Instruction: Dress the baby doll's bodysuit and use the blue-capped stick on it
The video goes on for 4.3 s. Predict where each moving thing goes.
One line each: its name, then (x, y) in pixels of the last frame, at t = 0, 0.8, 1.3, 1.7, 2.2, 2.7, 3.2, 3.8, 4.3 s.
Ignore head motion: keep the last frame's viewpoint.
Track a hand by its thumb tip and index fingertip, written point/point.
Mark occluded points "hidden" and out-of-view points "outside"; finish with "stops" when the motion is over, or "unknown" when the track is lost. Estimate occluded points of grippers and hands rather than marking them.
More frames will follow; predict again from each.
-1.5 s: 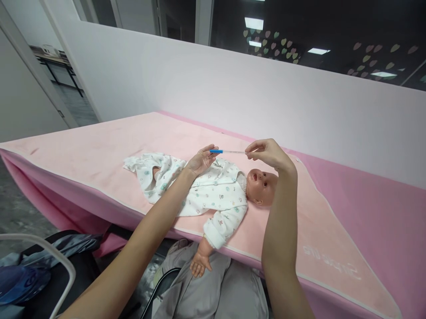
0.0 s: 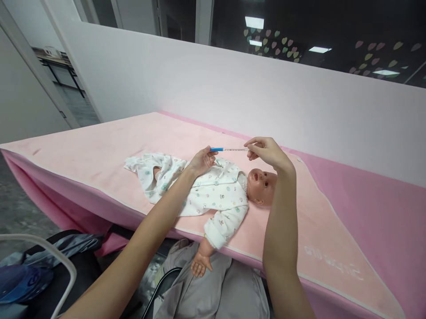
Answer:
blue-capped thermometer stick: (229, 150) (229, 148) (228, 147) (228, 148) (231, 147) (263, 219) (257, 216) hidden hidden
left hand: (211, 145)/(213, 150) (210, 143)/(215, 152) (210, 142)/(213, 152) (211, 141)/(213, 151) (216, 149)/(218, 156) (237, 182)/(240, 177) (236, 178)/(238, 177) (234, 175)/(237, 174) (234, 171)/(235, 171)
right hand: (249, 148)/(245, 148) (249, 143)/(244, 145) (247, 144)/(242, 145) (247, 142)/(242, 145) (249, 140)/(247, 143) (275, 225)/(273, 227) (265, 233)/(260, 234) (241, 184)/(237, 179) (238, 184)/(235, 177)

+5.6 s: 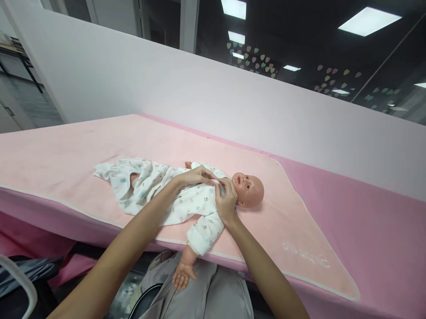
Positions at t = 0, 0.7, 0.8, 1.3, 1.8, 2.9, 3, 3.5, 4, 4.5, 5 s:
left hand: (216, 185)/(219, 184) (215, 185)/(215, 182) (215, 186)/(215, 181) (213, 186)/(214, 182) (201, 190)/(205, 189) (203, 186)/(209, 184) (202, 189)/(211, 184) (200, 195)/(206, 187) (199, 195)/(207, 188) (198, 195)/(206, 187) (198, 194)/(208, 185)
right hand: (219, 185)/(217, 182) (222, 186)/(217, 181) (221, 187)/(215, 181) (216, 188)/(211, 183) (212, 188)/(206, 181) (207, 188)/(207, 189) (207, 188)/(207, 189) (208, 188)/(208, 188) (207, 188)/(208, 187) (207, 187)/(208, 187) (205, 190)/(207, 187)

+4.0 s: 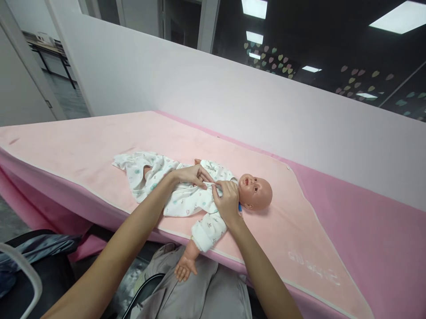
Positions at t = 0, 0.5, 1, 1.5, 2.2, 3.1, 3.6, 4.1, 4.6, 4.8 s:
left hand: (206, 192)/(214, 186) (205, 192)/(214, 185) (205, 192)/(216, 183) (205, 192)/(216, 183) (207, 189)/(215, 184) (195, 182)/(195, 185) (191, 188)/(194, 186) stops
right hand: (215, 186)/(216, 185) (215, 186)/(216, 185) (212, 188)/(215, 185) (212, 188)/(214, 185) (212, 188)/(214, 186) (214, 189)/(210, 184) (196, 185)/(197, 186) stops

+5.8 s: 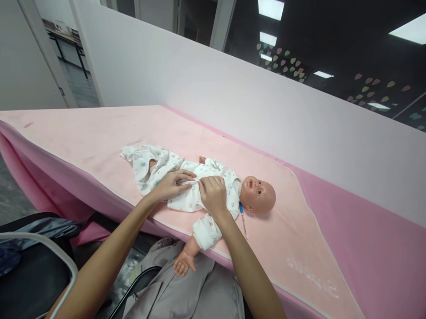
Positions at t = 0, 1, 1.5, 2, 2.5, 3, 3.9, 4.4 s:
blue-capped thermometer stick: (243, 221) (243, 221) (243, 221) (243, 221) (244, 215) (257, 228) (270, 152) (271, 152)
left hand: (193, 184)/(196, 184) (193, 183)/(195, 185) (193, 183)/(195, 185) (194, 182)/(194, 183) (208, 165)/(212, 163) (224, 168)/(226, 170) stops
right hand: (200, 183)/(201, 184) (198, 187)/(199, 185) (199, 186)/(199, 184) (201, 182)/(202, 184) (242, 212)/(241, 210) (268, 231)/(265, 233) (284, 139)/(264, 149) (274, 137)/(277, 150)

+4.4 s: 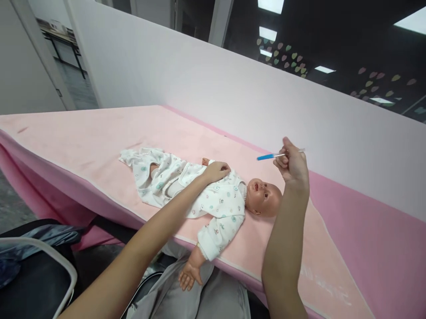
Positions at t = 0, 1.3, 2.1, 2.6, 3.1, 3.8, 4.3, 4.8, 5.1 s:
blue-capped thermometer stick: (279, 154) (272, 162) (271, 161) (266, 159) (265, 158) (272, 153) (271, 158) (261, 161) (263, 164)
right hand: (282, 139)/(285, 152) (278, 147)/(281, 159) (276, 147)/(282, 153) (278, 146)/(277, 156) (272, 153)/(273, 156) stops

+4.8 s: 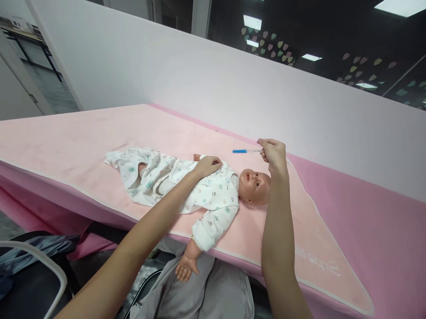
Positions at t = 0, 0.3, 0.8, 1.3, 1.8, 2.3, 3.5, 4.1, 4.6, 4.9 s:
blue-capped thermometer stick: (251, 151) (253, 154) (253, 153) (256, 155) (257, 156) hidden (259, 155) (266, 156) (255, 157) (255, 157)

